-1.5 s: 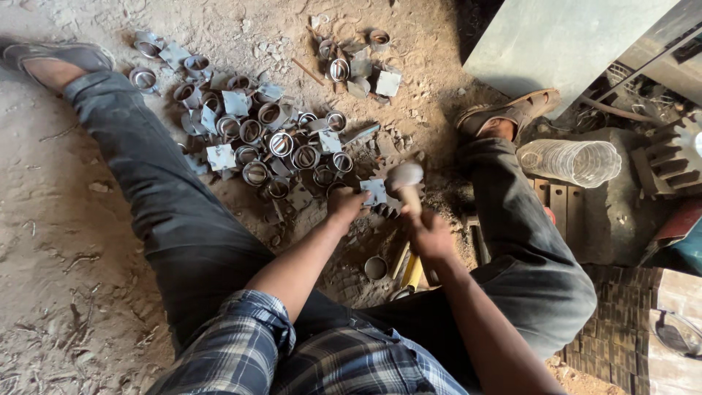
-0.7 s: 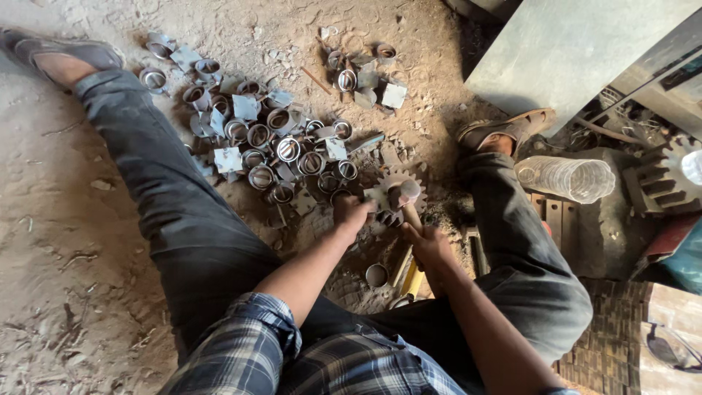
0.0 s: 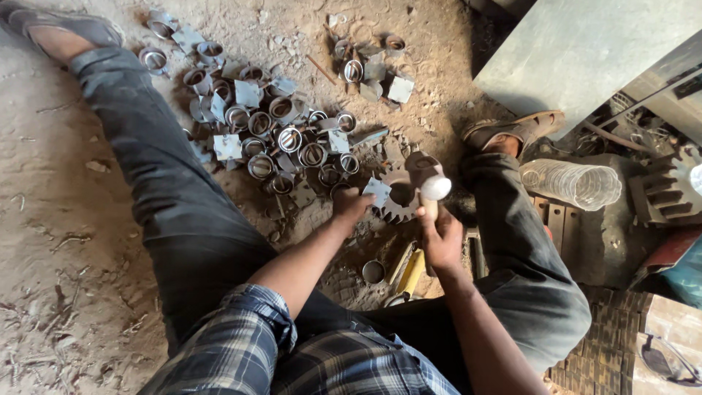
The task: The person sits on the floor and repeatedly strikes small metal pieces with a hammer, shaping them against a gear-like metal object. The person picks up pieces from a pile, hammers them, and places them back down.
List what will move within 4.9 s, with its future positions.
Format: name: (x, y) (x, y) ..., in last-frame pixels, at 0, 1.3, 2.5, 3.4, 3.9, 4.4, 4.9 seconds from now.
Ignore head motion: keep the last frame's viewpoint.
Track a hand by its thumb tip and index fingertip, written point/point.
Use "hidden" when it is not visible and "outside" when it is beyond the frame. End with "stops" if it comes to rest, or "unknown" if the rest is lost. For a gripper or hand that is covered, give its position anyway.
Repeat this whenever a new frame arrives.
wooden-handled hammer: (430, 202) (401, 202) (400, 199) (441, 195) (404, 195) stops
left hand: (373, 196)/(373, 195) (377, 204)/(377, 203) (375, 197)/(374, 195) (366, 192)/(358, 193) (366, 197)/(361, 194) (369, 197)/(362, 188) (372, 197)/(366, 194)
right hand: (418, 208)/(415, 215) (401, 216)/(402, 234) (403, 214)/(404, 231) (430, 205)/(422, 216) (402, 206)/(403, 228) (400, 211)/(406, 231) (407, 208)/(406, 225)

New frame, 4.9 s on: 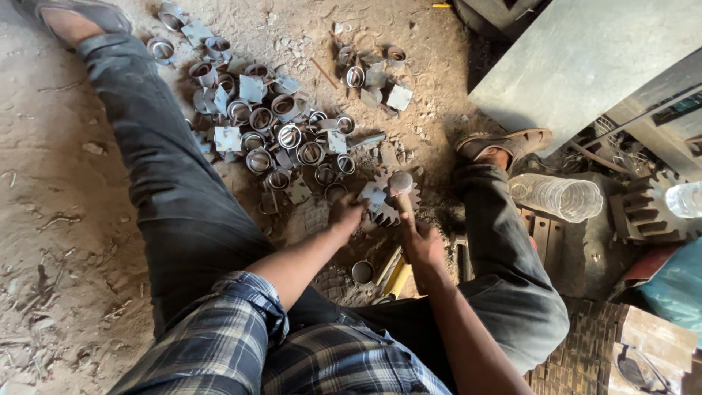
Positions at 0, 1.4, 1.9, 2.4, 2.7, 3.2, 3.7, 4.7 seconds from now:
wooden-handled hammer: (404, 204) (399, 203) (415, 197) (397, 202) (426, 200) (404, 203) (404, 202) (424, 205)

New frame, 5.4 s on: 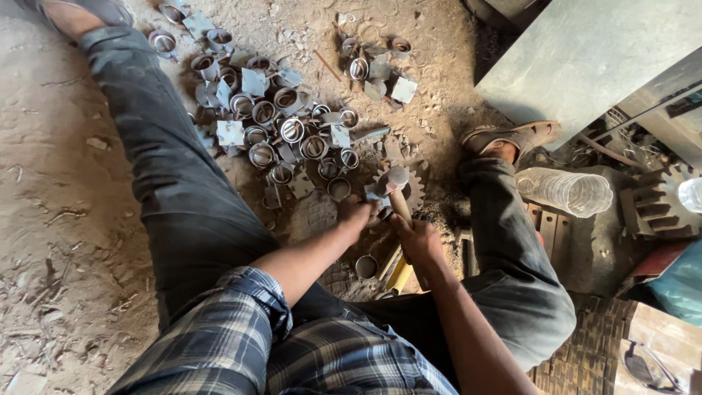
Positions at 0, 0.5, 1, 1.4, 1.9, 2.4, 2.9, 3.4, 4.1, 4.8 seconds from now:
wooden-handled hammer: (398, 200) (450, 191) (429, 191) (406, 198) (400, 198) (411, 199) (429, 193) (408, 193) (397, 193) (398, 208)
metal ring piece with square plate: (376, 199) (378, 195) (376, 193) (378, 199) (373, 194) (379, 196) (379, 199) (379, 197) (378, 200) (359, 165)
left hand: (377, 203)/(376, 202) (376, 197)/(374, 197) (374, 196)/(372, 194) (373, 197)/(370, 196) (373, 197)/(371, 198) (374, 197)/(368, 196) (375, 198)/(367, 198) (380, 205)/(369, 195) (374, 200)/(364, 195) (359, 163)/(355, 160)
right hand: (395, 217)/(399, 240) (435, 203)/(431, 221) (420, 207)/(420, 222) (400, 213)/(404, 233) (399, 213)/(402, 227) (411, 215)/(411, 222) (420, 207)/(416, 213) (404, 211)/(403, 233) (397, 213)/(402, 227) (396, 227)/(404, 241)

